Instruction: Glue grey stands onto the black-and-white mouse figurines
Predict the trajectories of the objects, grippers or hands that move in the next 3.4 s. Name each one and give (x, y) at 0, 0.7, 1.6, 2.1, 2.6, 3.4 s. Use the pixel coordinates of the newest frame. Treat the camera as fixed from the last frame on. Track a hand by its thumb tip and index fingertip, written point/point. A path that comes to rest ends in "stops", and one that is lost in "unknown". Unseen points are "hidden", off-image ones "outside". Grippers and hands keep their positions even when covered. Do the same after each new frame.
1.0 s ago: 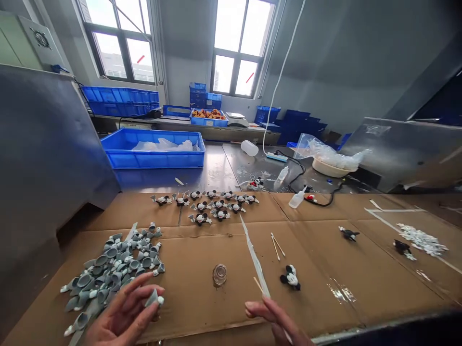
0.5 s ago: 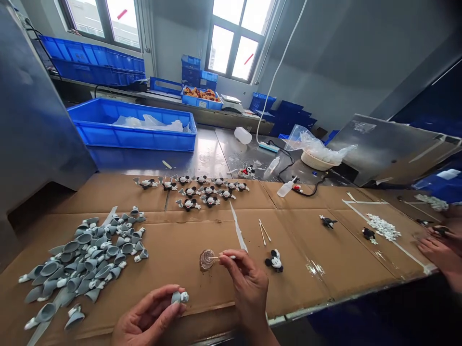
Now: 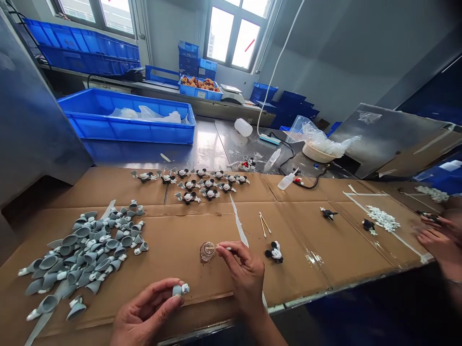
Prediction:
grey cone-shaped stand with white tip: hidden (190, 286) (194, 297) (194, 298) (195, 299) (190, 293)
wooden cotton swab: (219, 248) (226, 248) (221, 282) (220, 282) (217, 295) (217, 248)
right hand: (219, 246)/(217, 247) (228, 241)/(227, 246) (222, 275)/(223, 281) (220, 275)/(221, 281) (213, 288)/(211, 296) (217, 246)/(215, 248)

